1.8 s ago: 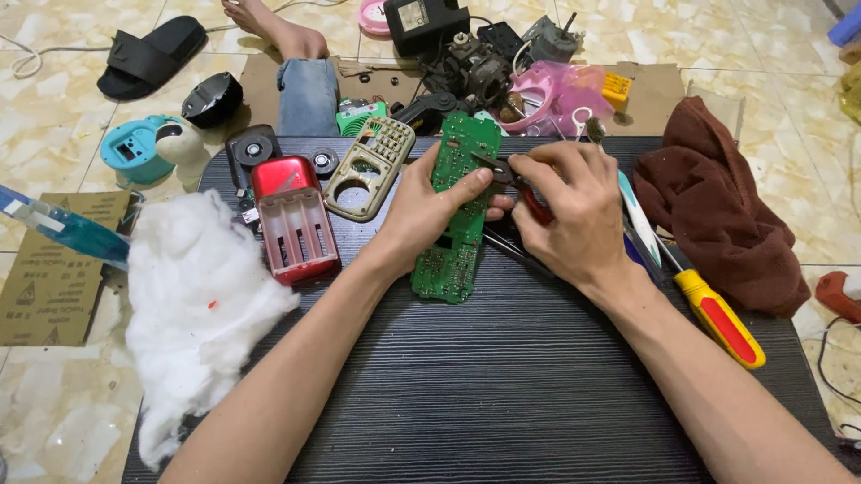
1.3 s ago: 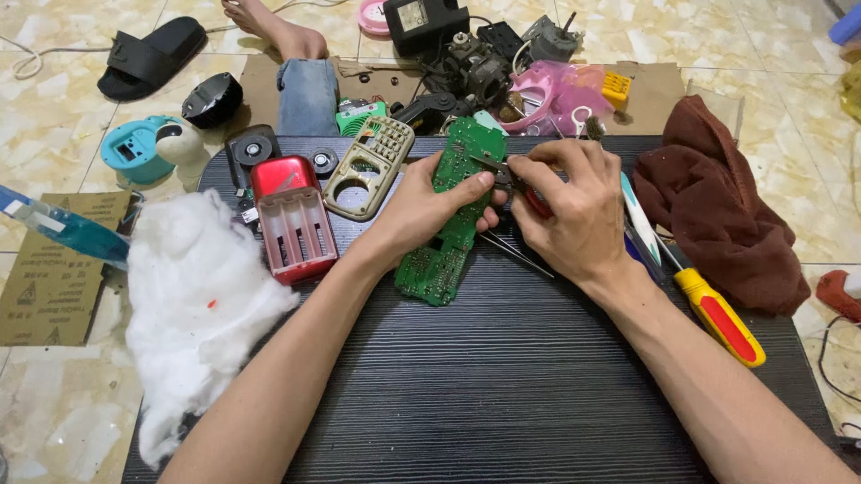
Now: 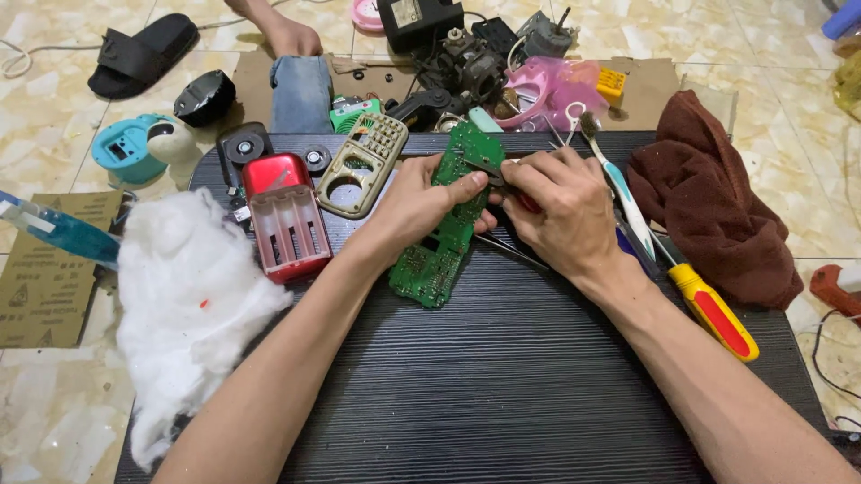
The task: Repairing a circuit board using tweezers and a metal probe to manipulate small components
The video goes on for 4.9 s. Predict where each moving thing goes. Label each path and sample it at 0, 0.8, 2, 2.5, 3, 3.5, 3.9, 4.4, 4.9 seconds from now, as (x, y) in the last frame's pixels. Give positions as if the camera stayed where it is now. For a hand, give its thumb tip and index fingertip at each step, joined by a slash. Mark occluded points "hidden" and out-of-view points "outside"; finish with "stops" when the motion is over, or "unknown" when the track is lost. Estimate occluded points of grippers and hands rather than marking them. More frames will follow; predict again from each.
green circuit board: (448, 215) (449, 212) (451, 206) (450, 207) (450, 207) (448, 209) (446, 198) (445, 193) (430, 177)
red-handled pliers: (515, 191) (515, 186) (524, 185) (512, 189) (510, 194) (506, 191) (541, 177) (555, 192) (583, 185)
left hand: (484, 176)/(481, 182) (487, 172)/(479, 175) (495, 178)/(483, 176) (495, 180)/(481, 175) (496, 186)/(482, 177) (490, 183)/(480, 177) (479, 176)/(469, 159) (458, 150)/(460, 141) (440, 141)/(414, 110)
right hand: (507, 192)/(501, 173) (514, 185)/(499, 163) (518, 185)/(508, 165) (511, 190)/(500, 169) (503, 197)/(499, 180) (505, 197)/(499, 179) (537, 184)/(535, 163) (545, 195)/(550, 171) (511, 213)/(526, 201)

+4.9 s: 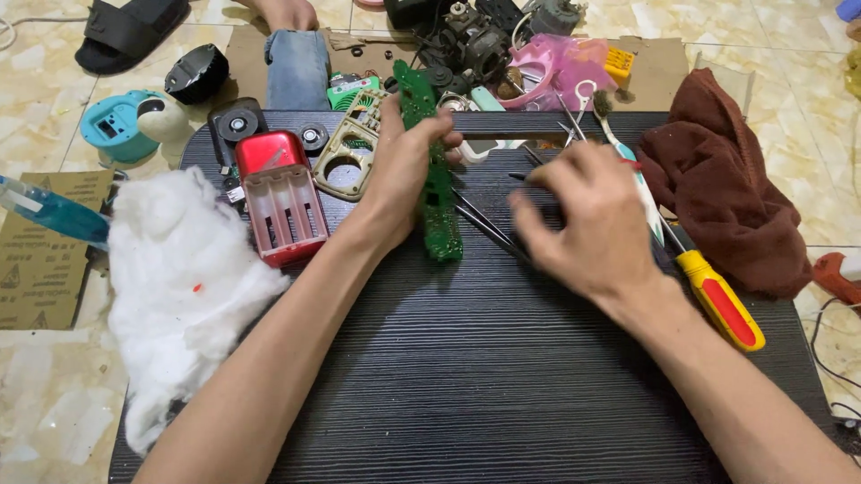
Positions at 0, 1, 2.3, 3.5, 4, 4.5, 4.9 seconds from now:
metal tweezers: (490, 226) (527, 146) (481, 186) stops
left hand: (445, 124)/(418, 90) (420, 113)/(471, 117) (406, 83)/(481, 118) (404, 85)/(483, 119) (394, 89)/(482, 123) (396, 95)/(477, 134) (384, 105)/(451, 114)
right hand: (517, 200)/(533, 188) (528, 129)/(536, 124) (475, 198)/(477, 193) (475, 201)/(480, 197) (471, 203)/(476, 196) (473, 199)/(481, 192) (473, 197)/(481, 191)

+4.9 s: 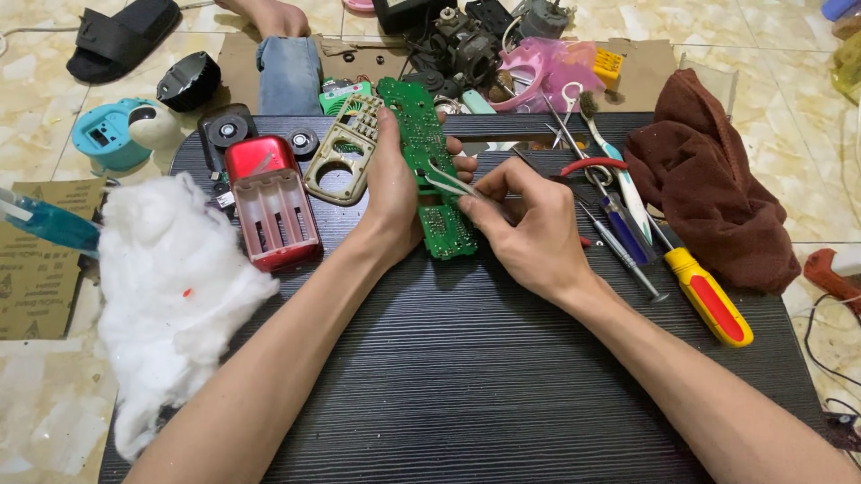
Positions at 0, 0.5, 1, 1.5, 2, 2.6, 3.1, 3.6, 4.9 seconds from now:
metal tweezers: (471, 194) (469, 197) (465, 198) (472, 188) (470, 190) (474, 199) (454, 204) (475, 205) (455, 198)
left hand: (374, 111)/(441, 118) (378, 110)/(446, 113) (380, 111)/(448, 110) (386, 115)/(453, 112) (386, 110)/(458, 110) (387, 117)/(457, 117) (381, 116)/(446, 115) (384, 122)/(449, 117) (364, 112)/(447, 110)
right hand: (464, 200)/(471, 194) (460, 203)/(469, 202) (456, 195)/(459, 203) (460, 192)/(467, 188) (465, 201)/(474, 195) (464, 205)/(472, 200) (466, 203)/(467, 217) (466, 208)/(474, 208) (462, 206)/(466, 214)

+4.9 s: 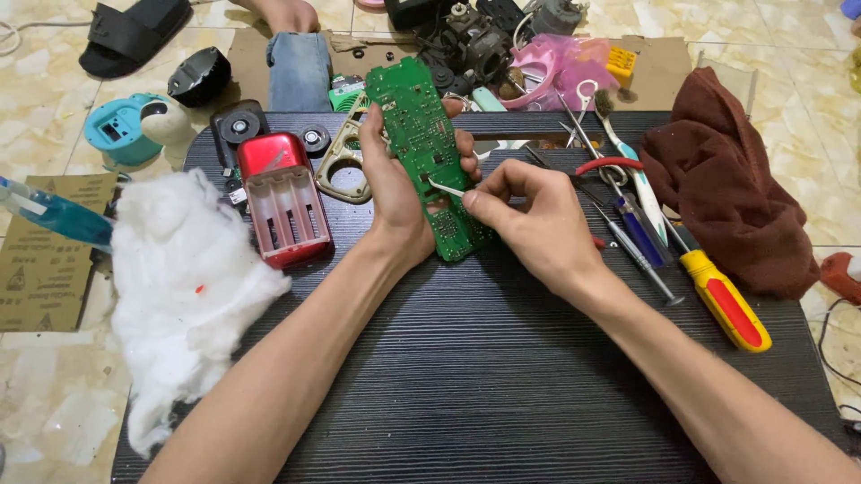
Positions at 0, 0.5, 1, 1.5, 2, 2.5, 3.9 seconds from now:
green circuit board: (426, 159) (418, 159) (423, 158) (420, 161) (424, 163) (423, 158) (446, 165)
left hand: (370, 107)/(454, 105) (359, 108)/(450, 107) (365, 106)/(455, 111) (359, 108)/(450, 113) (370, 104)/(459, 121) (367, 104)/(456, 119) (399, 99)/(490, 115)
right hand: (470, 203)/(473, 211) (453, 202)/(464, 214) (453, 202)/(468, 222) (455, 205)/(457, 222) (455, 203)/(469, 217) (457, 203)/(460, 225) (480, 192)/(484, 206)

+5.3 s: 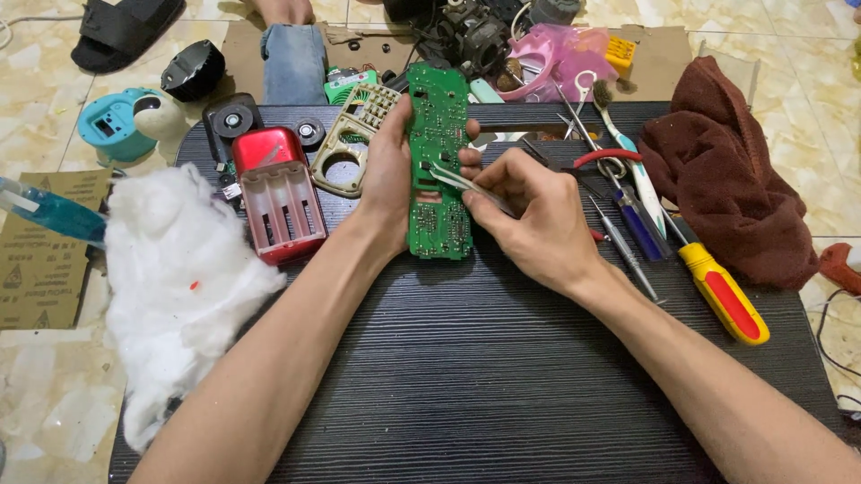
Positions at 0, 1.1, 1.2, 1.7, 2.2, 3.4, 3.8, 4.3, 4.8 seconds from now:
red-handled pliers: (569, 168) (569, 168) (569, 168) (569, 168) (557, 176) (473, 175) (481, 177) (478, 188) (481, 178)
metal tweezers: (475, 190) (481, 187) (481, 187) (512, 188) (476, 218) stops
left hand: (408, 95)/(467, 111) (394, 98)/(471, 108) (398, 96)/(475, 107) (391, 102)/(450, 93) (399, 83)/(445, 92) (437, 85)/(468, 104) (445, 94)/(475, 111) (461, 100)/(472, 114) (451, 91)/(467, 108)
right hand: (470, 200)/(479, 198) (477, 197)/(476, 192) (478, 198)/(477, 190) (513, 197)/(510, 188) (552, 186)/(564, 152) (478, 179)/(478, 154) (480, 191)/(485, 166) (481, 201)/(478, 180) (484, 186)/(483, 164)

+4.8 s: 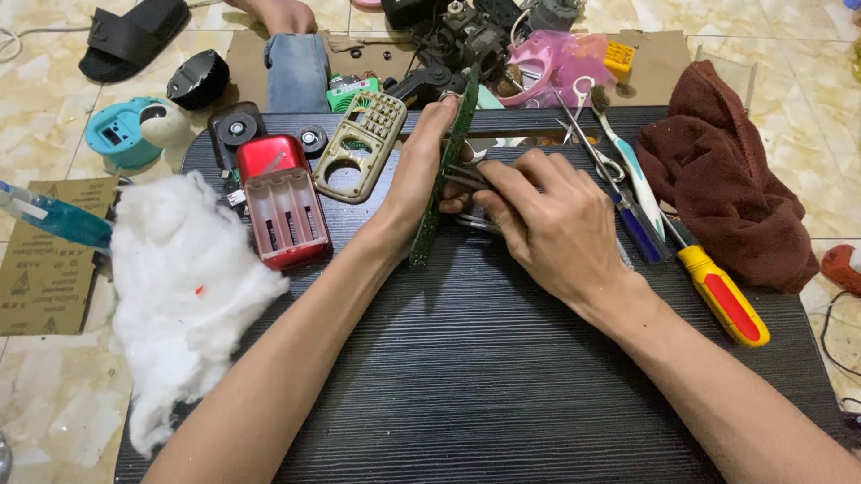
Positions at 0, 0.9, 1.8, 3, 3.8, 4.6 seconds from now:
green circuit board: (447, 167) (451, 160) (450, 165) (426, 153) (428, 153) (440, 159)
red-handled pliers: (476, 180) (473, 180) (472, 185) (522, 188) stops
metal tweezers: (476, 223) (476, 223) (476, 223) (476, 223) (479, 325) (559, 218)
left hand: (449, 98)/(464, 114) (452, 124)/(473, 115) (449, 123)/(469, 111) (392, 93)/(451, 90) (390, 95)/(451, 86) (412, 105)/(471, 106)
right hand: (482, 190)/(481, 168) (483, 196)/(477, 182) (481, 199)/(474, 186) (508, 204)/(516, 202) (489, 302)/(468, 298) (567, 166)/(510, 183)

